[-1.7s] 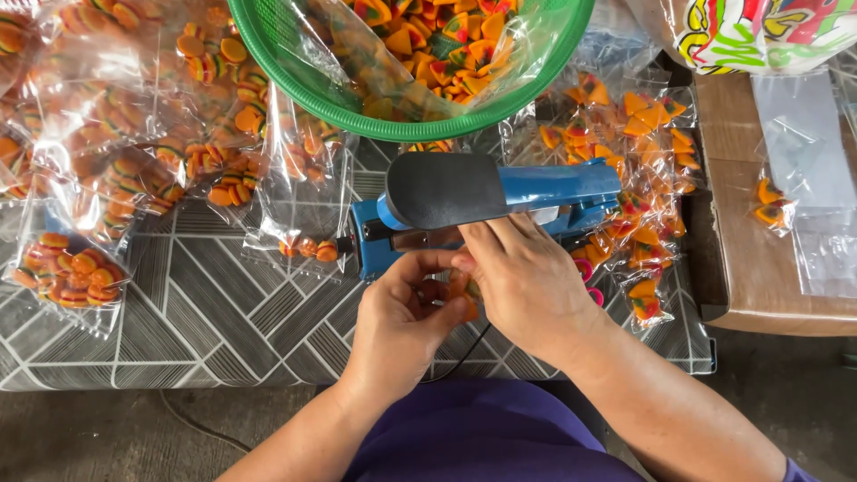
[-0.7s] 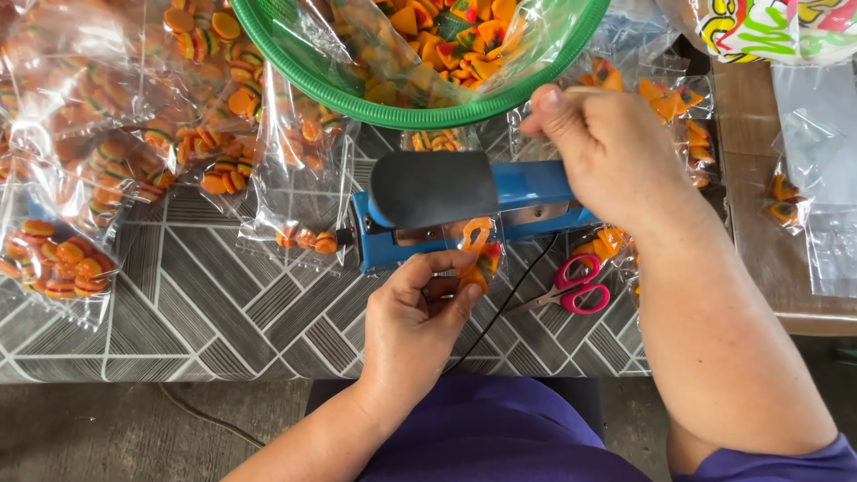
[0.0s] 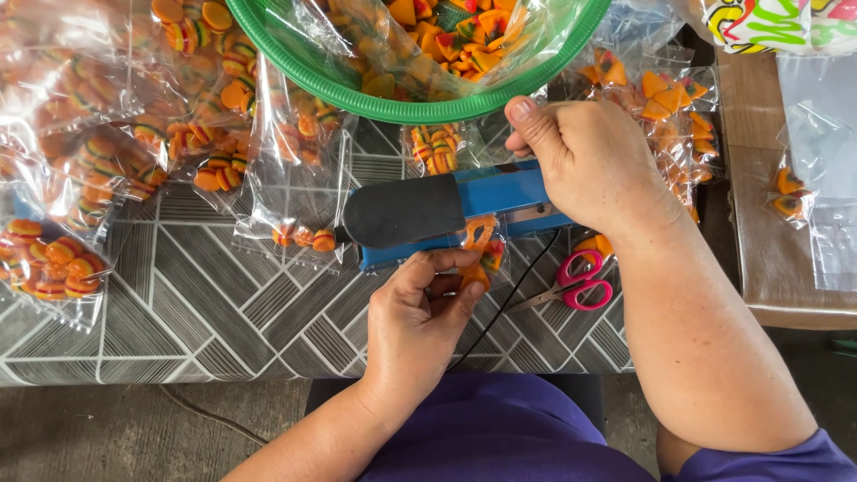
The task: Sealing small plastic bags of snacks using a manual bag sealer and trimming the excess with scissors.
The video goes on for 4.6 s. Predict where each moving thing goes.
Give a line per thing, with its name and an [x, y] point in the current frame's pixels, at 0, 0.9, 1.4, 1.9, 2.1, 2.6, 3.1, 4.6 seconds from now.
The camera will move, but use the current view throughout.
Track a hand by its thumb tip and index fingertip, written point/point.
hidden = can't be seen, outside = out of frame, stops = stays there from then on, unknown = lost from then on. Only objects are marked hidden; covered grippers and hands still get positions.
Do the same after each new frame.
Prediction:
blue manual bag sealer: [479, 210] [476, 210] [475, 209] [476, 210] [478, 209] [484, 211] [494, 197] [483, 208]
left hand: [479, 286]/[475, 261] [476, 287]/[456, 291] stops
right hand: [516, 100]/[512, 153] [495, 123]/[508, 169] [498, 124]/[507, 167] [498, 123]/[506, 168] [498, 123]/[504, 166] [550, 94]/[537, 151] [609, 230]/[611, 224] [452, 121]/[510, 178]

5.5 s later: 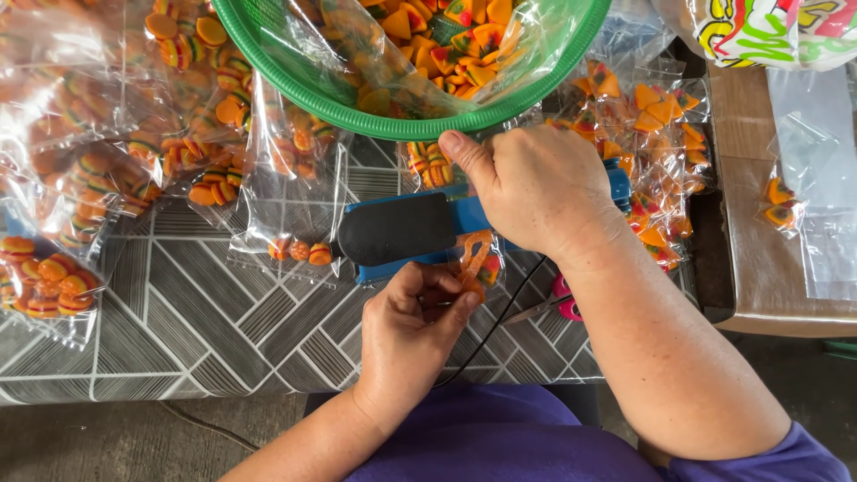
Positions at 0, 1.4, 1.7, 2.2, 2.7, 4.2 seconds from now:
blue manual bag sealer: [477, 225] [490, 219] stops
left hand: [475, 295]/[459, 291] [482, 304]/[464, 299] [488, 312]/[469, 303] [482, 302]/[465, 297] [477, 304]/[464, 297] [490, 306]/[476, 292]
right hand: [447, 138]/[518, 204] [503, 123]/[520, 178] [662, 204]/[649, 193] [518, 275]/[510, 222] [511, 270]/[485, 231] [534, 264]/[510, 255]

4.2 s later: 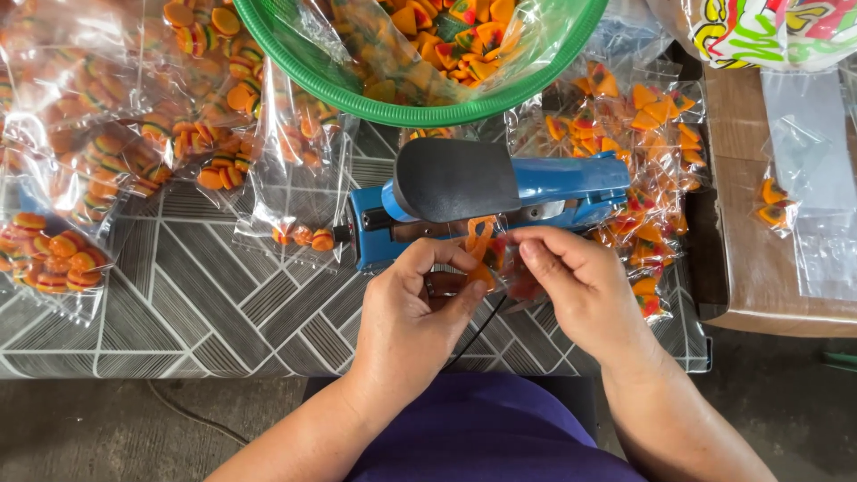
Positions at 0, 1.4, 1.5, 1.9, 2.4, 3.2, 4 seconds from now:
small clear bag of orange gummies: [485, 253] [483, 257] [483, 257] [487, 257] [468, 294] [469, 284] [468, 282]
left hand: [483, 286]/[469, 272] [473, 288]/[482, 226] [474, 285]/[478, 226] [484, 289]/[499, 240] [449, 255]/[434, 244] [470, 288]/[472, 269] [468, 284]/[473, 271]
right hand: [526, 248]/[504, 241] [506, 237]/[487, 240] [503, 239]/[485, 243] [510, 238]/[491, 237] [475, 305]/[467, 304] [518, 275]/[520, 251] [500, 119]/[501, 162]

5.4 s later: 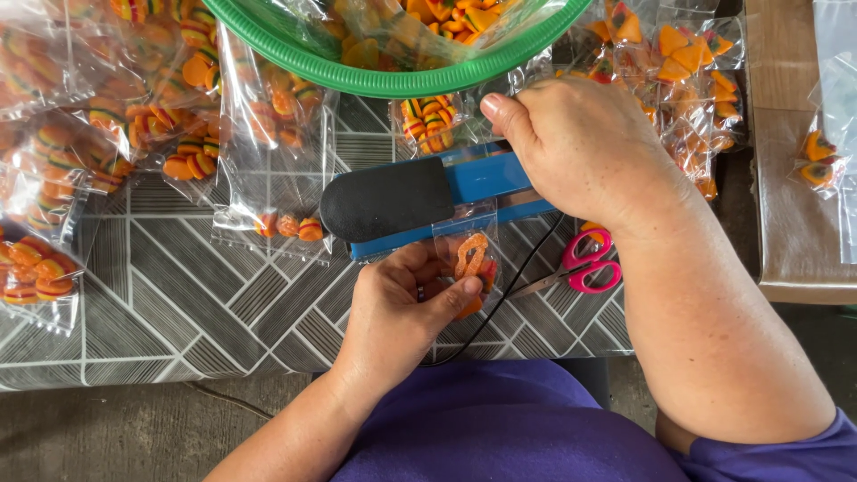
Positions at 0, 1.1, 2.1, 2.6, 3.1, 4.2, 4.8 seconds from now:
blue manual bag sealer: [474, 193] [479, 200] [489, 180] [489, 180] [489, 180] [484, 190] [478, 194]
right hand: [492, 99]/[537, 156] [484, 103]/[522, 162] [557, 253]/[552, 241] [557, 250]/[554, 233] [533, 241]/[509, 213] [488, 92]/[506, 147] [482, 105]/[548, 160]

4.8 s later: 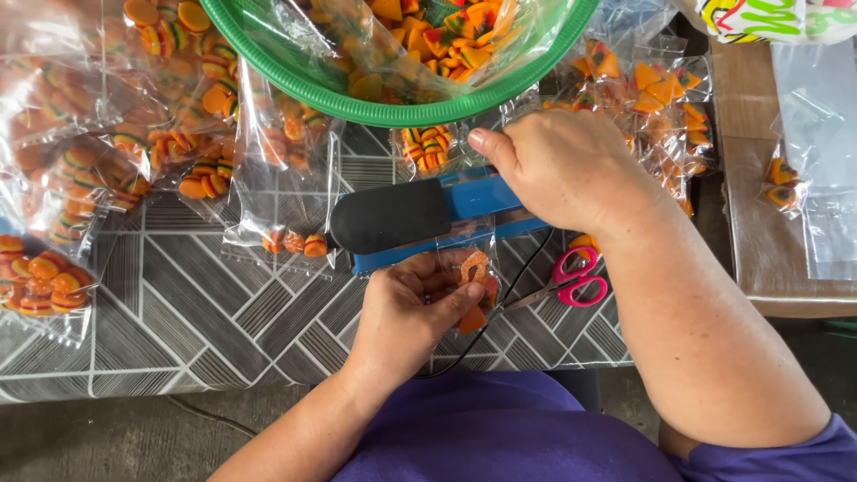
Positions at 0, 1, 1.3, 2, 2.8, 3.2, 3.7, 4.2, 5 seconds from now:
left hand: [480, 286]/[481, 261] [482, 287]/[483, 261] [488, 288]/[483, 264] [484, 287]/[481, 260] [479, 287]/[483, 265] [478, 289]/[482, 261] [478, 289]/[482, 258] [486, 296]/[462, 244] [480, 298]/[456, 254]
right hand: [476, 133]/[537, 183] [478, 131]/[534, 183] [478, 126]/[528, 185] [577, 103]/[565, 123] [488, 268]/[472, 235] [521, 253]/[507, 227] [503, 260]/[494, 250] [539, 278]/[553, 274] [513, 285]/[490, 289]

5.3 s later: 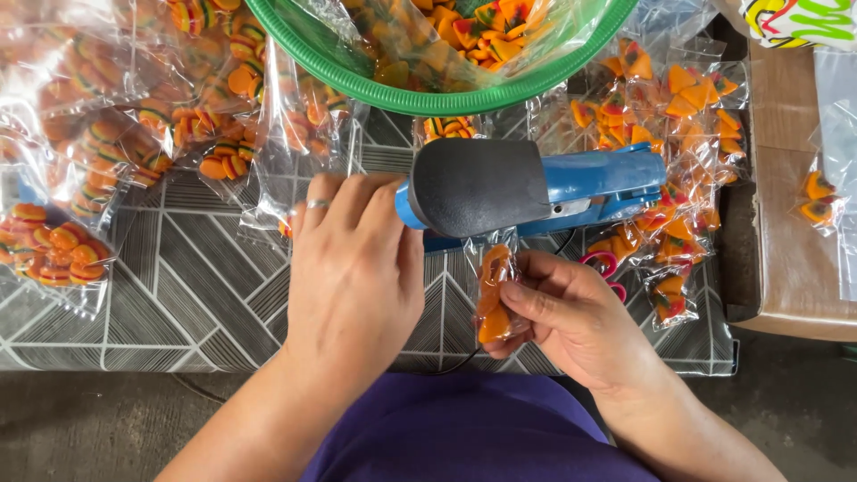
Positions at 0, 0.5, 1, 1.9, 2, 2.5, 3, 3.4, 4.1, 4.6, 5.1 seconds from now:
small clear bag of orange gummies: [494, 289] [499, 295] [499, 295] [502, 293] [503, 290] [521, 274] [507, 342] [500, 342] [541, 345] [502, 318] [485, 306]
left hand: [412, 234]/[412, 208] [411, 226]/[456, 172] [439, 202]/[442, 170] [456, 204]/[471, 175] [461, 209]/[462, 167] [432, 269]/[402, 220] [455, 263]/[458, 256] [429, 258]/[421, 231] [524, 319]/[528, 295] [471, 293]/[486, 291] [470, 295]/[497, 275]
right hand: [507, 290]/[484, 285] [514, 294]/[489, 288] [514, 293]/[490, 287] [518, 301]/[492, 288] [520, 282]/[490, 280] [528, 250]/[523, 248] [496, 335]/[475, 319] [478, 328]/[472, 311] [547, 302]/[545, 303] [654, 298]/[677, 249] outside

